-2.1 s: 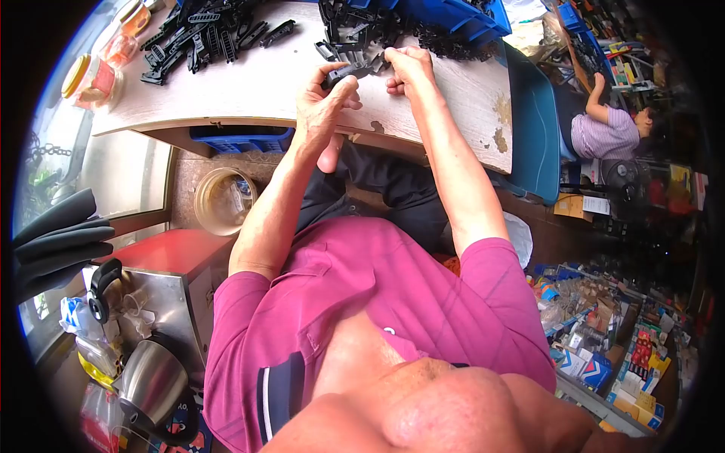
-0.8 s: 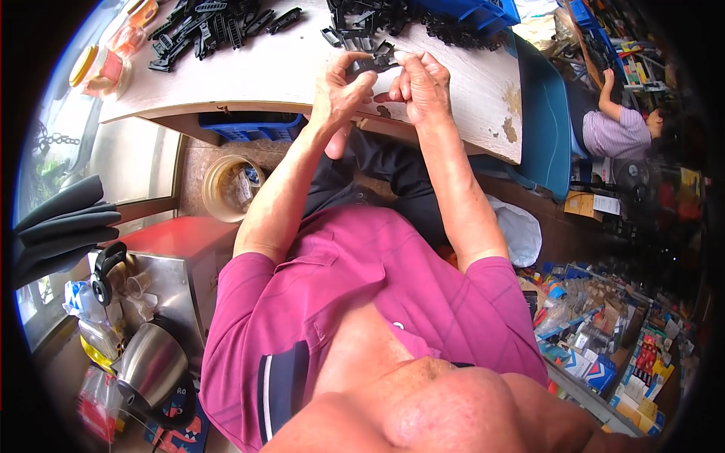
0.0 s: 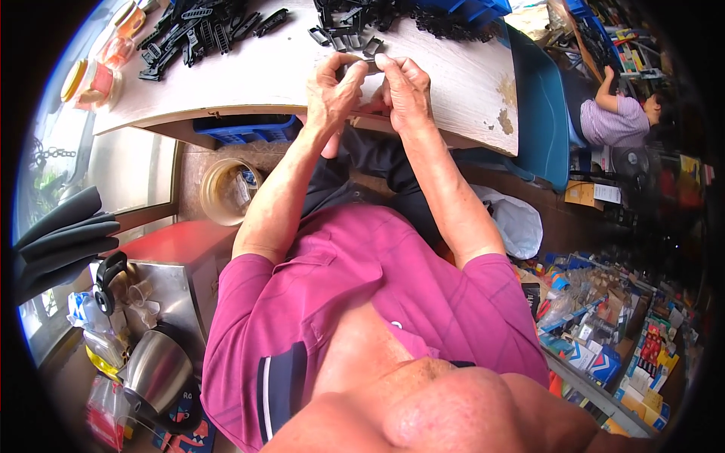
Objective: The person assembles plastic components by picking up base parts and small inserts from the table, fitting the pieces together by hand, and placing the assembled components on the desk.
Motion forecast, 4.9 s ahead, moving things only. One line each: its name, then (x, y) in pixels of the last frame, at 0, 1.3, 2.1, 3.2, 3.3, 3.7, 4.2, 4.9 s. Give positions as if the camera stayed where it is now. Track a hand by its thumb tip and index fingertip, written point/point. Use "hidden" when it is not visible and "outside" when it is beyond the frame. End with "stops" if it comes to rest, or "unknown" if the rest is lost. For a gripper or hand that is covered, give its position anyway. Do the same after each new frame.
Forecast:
black plastic base part: (272, 22) (276, 14) (299, 58) (302, 58) (302, 58) (302, 58) (305, 56) (376, 79)
small black plastic insert: hidden hidden hidden (421, 71) (414, 68) (411, 78) (396, 83) (393, 78)
left hand: (364, 64)/(362, 64) (281, 20)/(273, 6) (296, 64)/(289, 54) (412, 71)/(415, 71) (408, 70)/(410, 71) (403, 78)/(402, 78) (314, 59)/(298, 45) (378, 89)/(379, 73)
right hand: (381, 59)/(384, 69) (535, 91)/(523, 96) (492, 44)/(491, 52) (429, 78)/(424, 79) (419, 79)/(414, 79) (417, 77)/(413, 78) (409, 79)/(408, 82) (404, 71)/(405, 77)

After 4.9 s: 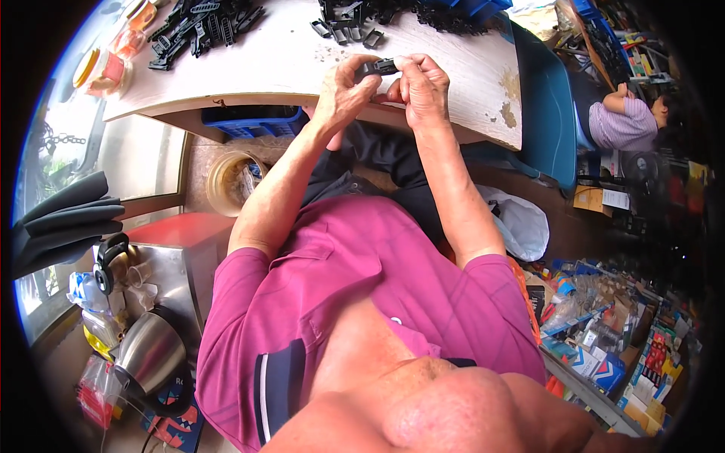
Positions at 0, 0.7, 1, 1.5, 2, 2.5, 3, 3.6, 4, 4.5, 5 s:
black plastic base part: (373, 69) (360, 68) (339, 55) (341, 53) (347, 49) (361, 62) (366, 67) (367, 66) (365, 62) (404, 64) (526, 73)
black rectangular plastic frame: (373, 39) (373, 39) (373, 39) (381, 47) (362, 63) (384, 49) (379, 56) (380, 60) (373, 62) (412, 65) hidden
left hand: (376, 79)/(377, 64) (361, 63)/(361, 62) (348, 59)/(343, 51) (349, 58)/(343, 50) (360, 52)/(354, 43) (367, 67)/(364, 56) (373, 75)/(371, 67) (374, 63)/(372, 65) (358, 58)/(360, 60) (348, 53)/(350, 41) (330, 35)/(334, 23)
right hand: (400, 60)/(401, 66) (388, 56)/(392, 61) (387, 36)/(392, 43) (377, 35)/(382, 41) (370, 55)/(373, 62) (401, 45)/(398, 49) (391, 55)/(389, 57) (391, 58)/(388, 62) (384, 53)/(379, 75) (431, 64)/(427, 87) (528, 76)/(516, 81)

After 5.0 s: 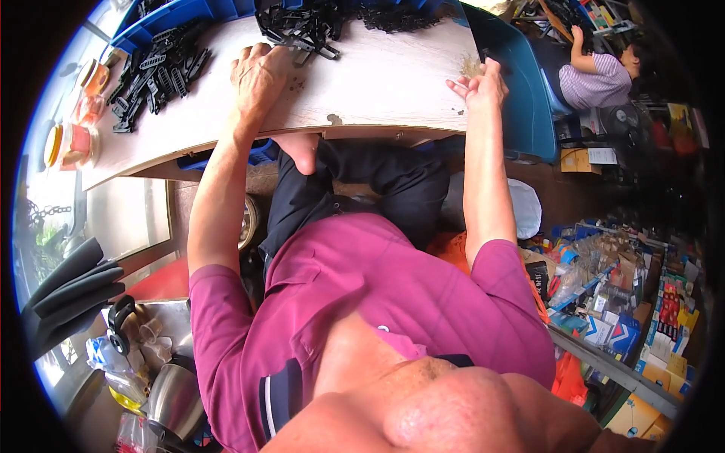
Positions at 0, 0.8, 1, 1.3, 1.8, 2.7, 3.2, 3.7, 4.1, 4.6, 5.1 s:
black plastic base part: hidden hidden hidden (196, 65) (196, 65) (201, 59) (250, 71) (323, 86) (329, 89) (325, 92) (311, 80)
small black plastic insert: hidden hidden (440, 27) (446, 30) (363, 70) (346, 82) (350, 75) (340, 79) (342, 83) hidden hidden
left hand: (281, 62)/(282, 48) (282, 58)/(280, 48) (283, 54)/(279, 46) (274, 48)/(271, 44) (357, 63)/(360, 67) (203, 68)/(198, 65) (262, 71)/(253, 64) (329, 95)/(327, 82) (328, 98)/(326, 82) (336, 93)/(334, 79) (319, 78)/(316, 74)
right hand: (488, 59)/(478, 67) (439, 16)/(442, 23) (442, 17)/(444, 24) (454, 27)/(453, 31) (372, 66)/(371, 67) (359, 74)/(359, 79) (367, 69)/(367, 77) (351, 72)/(354, 76) (351, 76)/(355, 79) (346, 79)/(351, 85) (345, 60)/(356, 59)

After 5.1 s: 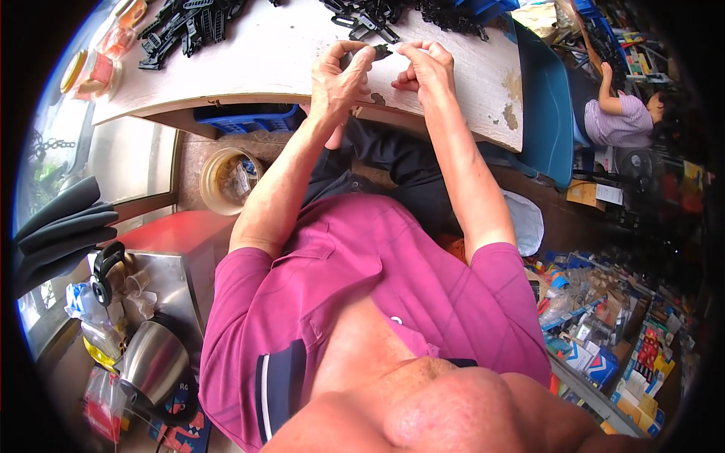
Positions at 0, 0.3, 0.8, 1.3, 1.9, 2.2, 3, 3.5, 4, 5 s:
black plastic base part: (366, 54) (362, 50) (375, 41) (372, 40) (378, 63) (379, 64) (381, 67) (385, 72) (517, 61) hidden
black rectangular plastic frame: (387, 34) (386, 34) (391, 60) (384, 63) (396, 61) (396, 63) (394, 66) (391, 73) (522, 65) hidden
left hand: (373, 54)/(369, 50) (372, 56)/(363, 47) (382, 45)/(373, 36) (383, 44)/(374, 36) (381, 73)/(378, 58) (377, 73)/(377, 60) (382, 66)/(379, 64) (378, 64)/(379, 67) (383, 70)/(381, 68) (389, 74)/(387, 67)
right hand: (400, 44)/(409, 47) (384, 40)/(396, 39) (400, 51)/(394, 69) (391, 55)/(389, 62) (408, 49)/(410, 64) (406, 52)/(411, 66) (403, 58)/(400, 68) (398, 61)/(388, 73) (529, 71)/(513, 73) (482, 53)/(479, 54)

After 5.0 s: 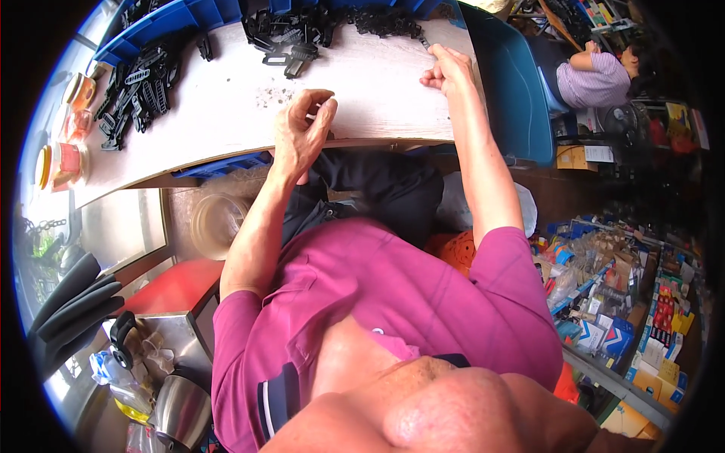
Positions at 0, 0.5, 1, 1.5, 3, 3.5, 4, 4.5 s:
black plastic base part: hidden hidden hidden hidden (264, 79) (321, 106) (316, 111) (278, 94)
small black plastic insert: (425, 43) (368, 87) (349, 81) (353, 86) (352, 89) (335, 101) hidden hidden
left hand: (332, 104)/(331, 97) (358, 79)/(356, 72) (338, 74)/(336, 75) (249, 39)/(253, 23) (272, 84)/(263, 76) (323, 117)/(324, 100) (326, 109)/(327, 102) (287, 94)/(280, 85)
right hand: (430, 50)/(429, 51) (374, 84)/(370, 95) (363, 78)/(358, 88) (369, 79)/(367, 88) (369, 82)/(369, 94) (345, 91)/(348, 100) (335, 97)/(339, 104) (327, 64)/(335, 63)

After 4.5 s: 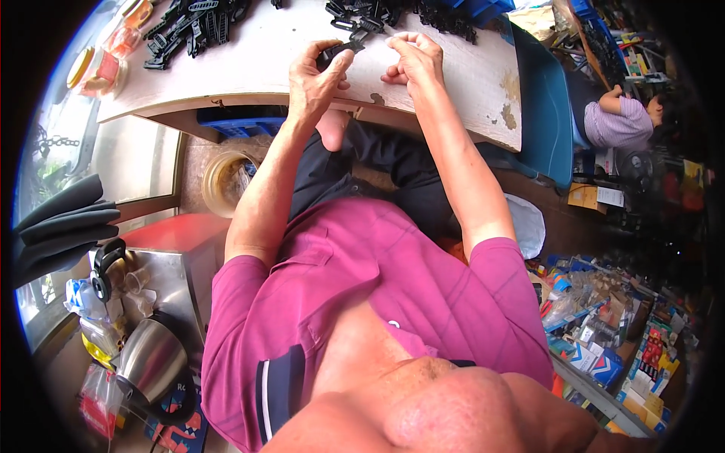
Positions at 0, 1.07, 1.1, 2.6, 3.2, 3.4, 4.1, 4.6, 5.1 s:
black plastic base part: (339, 52) (362, 45) (364, 44) (368, 67) (370, 67) (379, 72) hidden hidden hidden
black rectangular plastic frame: (372, 25) (372, 72) (373, 71) (379, 63) (380, 68) (387, 73) hidden hidden hidden
left hand: (349, 54)/(342, 46) (368, 48)/(361, 39) (368, 48)/(362, 40) (373, 74)/(367, 59) (367, 61)/(367, 65) (375, 64)/(376, 68) (392, 73)/(390, 72) (335, 48)/(343, 31) (282, 28)/(293, 3)
right hand: (388, 41)/(394, 42) (377, 55)/(380, 61) (377, 55)/(380, 61) (393, 54)/(394, 63) (385, 57)/(383, 74) (394, 64)/(390, 78) (503, 59)/(502, 61) (471, 42)/(476, 36) (468, 41)/(472, 38)

